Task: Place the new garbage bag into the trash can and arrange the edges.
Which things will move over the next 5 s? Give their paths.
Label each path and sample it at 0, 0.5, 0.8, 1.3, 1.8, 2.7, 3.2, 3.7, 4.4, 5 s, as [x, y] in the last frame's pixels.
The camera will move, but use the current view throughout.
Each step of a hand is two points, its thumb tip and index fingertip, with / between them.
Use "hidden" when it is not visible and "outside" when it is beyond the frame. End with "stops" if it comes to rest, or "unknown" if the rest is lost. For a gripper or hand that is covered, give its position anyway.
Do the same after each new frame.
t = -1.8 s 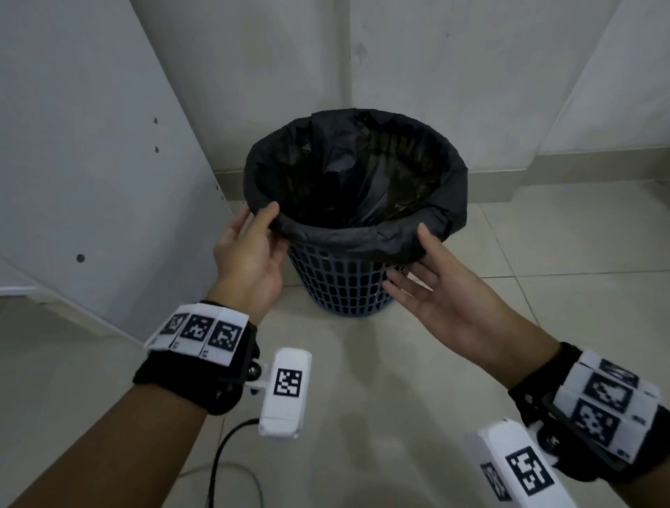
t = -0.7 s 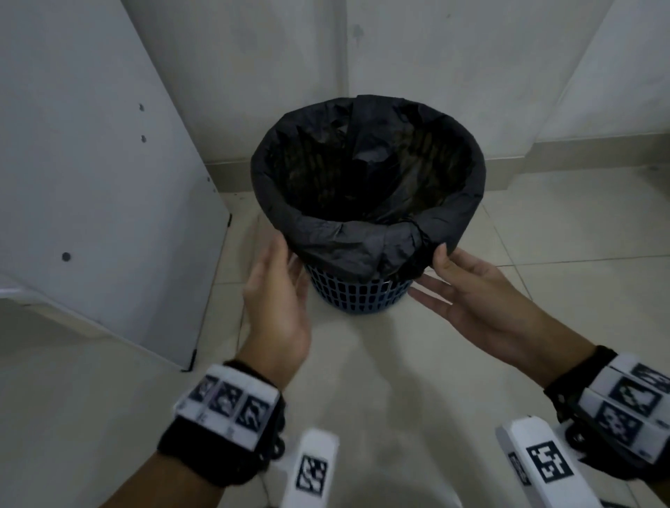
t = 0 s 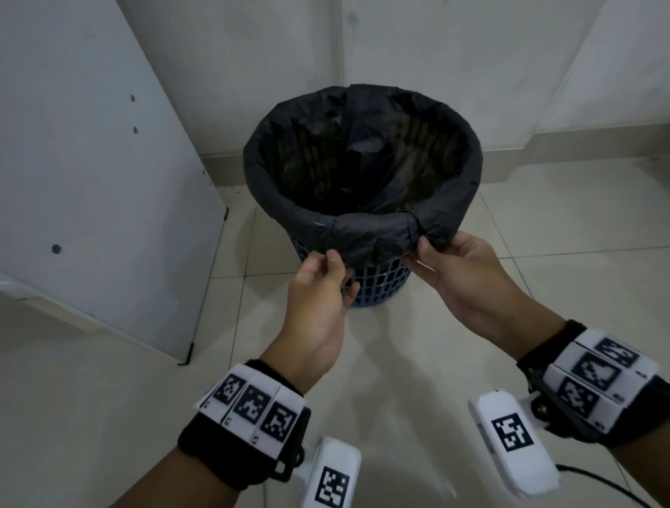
blue mesh trash can: [362, 277] [363, 275] [368, 270] [362, 257] [366, 254] [366, 245] [368, 249] [369, 249] [364, 249] [357, 253]
black garbage bag: [362, 173] [364, 172] [365, 170] [365, 170] [366, 169] [374, 157] [376, 156] [377, 157] [377, 156] [370, 160]
left hand: [335, 250]/[350, 246] [331, 246]/[338, 243] [349, 245]/[360, 246] [362, 242]/[384, 248] [363, 245]/[367, 243] [369, 217]/[384, 221] [301, 208]/[318, 208] [312, 219]/[319, 206] [313, 190]/[314, 188] [317, 202]/[318, 199]
right hand: [419, 241]/[409, 229] [409, 252]/[403, 247] [409, 249]/[402, 239] [409, 236]/[395, 242] [412, 227]/[379, 238] [408, 201]/[395, 205] [410, 198]/[402, 197] [413, 198]/[404, 196] [411, 202]/[404, 201] [391, 211]/[378, 212]

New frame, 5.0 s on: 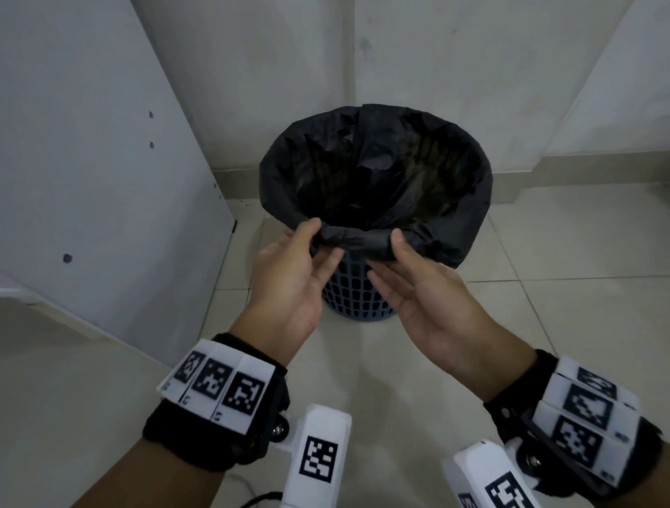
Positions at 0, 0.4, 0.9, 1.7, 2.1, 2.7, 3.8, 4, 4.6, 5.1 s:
blue mesh trash can: [360, 273] [350, 288] [366, 290] [371, 279] [375, 277] [358, 274] [356, 271] [362, 278] [370, 273] [369, 272]
black garbage bag: [376, 182] [366, 189] [385, 193] [389, 189] [385, 185] [359, 180] [362, 179] [374, 184] [378, 179] [379, 178]
left hand: [323, 222]/[324, 219] [275, 198]/[284, 200] [302, 217]/[313, 214] [401, 257]/[399, 264] [379, 241]/[386, 241] [295, 218]/[297, 210] [312, 220]/[311, 214] [346, 236]/[347, 228] [309, 232]/[323, 230] [295, 191]/[309, 200]
right hand: [395, 234]/[382, 234] [407, 272]/[393, 272] [411, 274]/[405, 258] [407, 278]/[400, 262] [412, 244]/[392, 250] [452, 217]/[427, 216] [417, 222]/[379, 264] [391, 226]/[372, 238] [412, 221]/[402, 220] [412, 219]/[404, 220]

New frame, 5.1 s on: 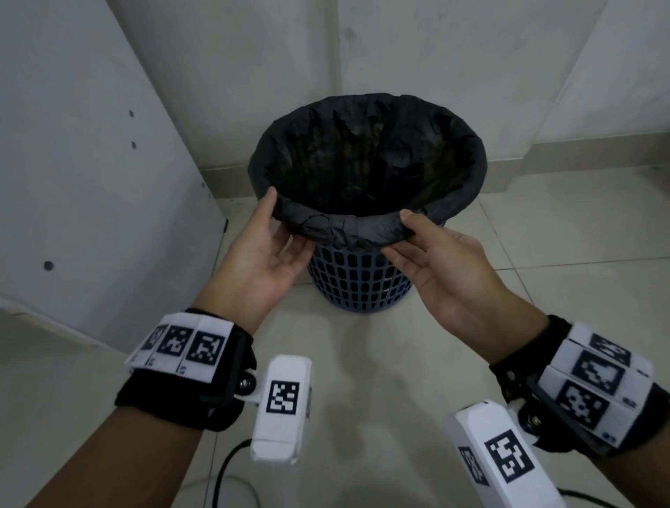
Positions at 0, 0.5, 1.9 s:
black garbage bag: [367, 171] [367, 167] [351, 169]
left hand: [281, 187]/[296, 196] [299, 199]/[297, 199] [308, 221]/[299, 215]
right hand: [402, 212]/[394, 212] [419, 200]/[409, 204] [403, 205]/[398, 213]

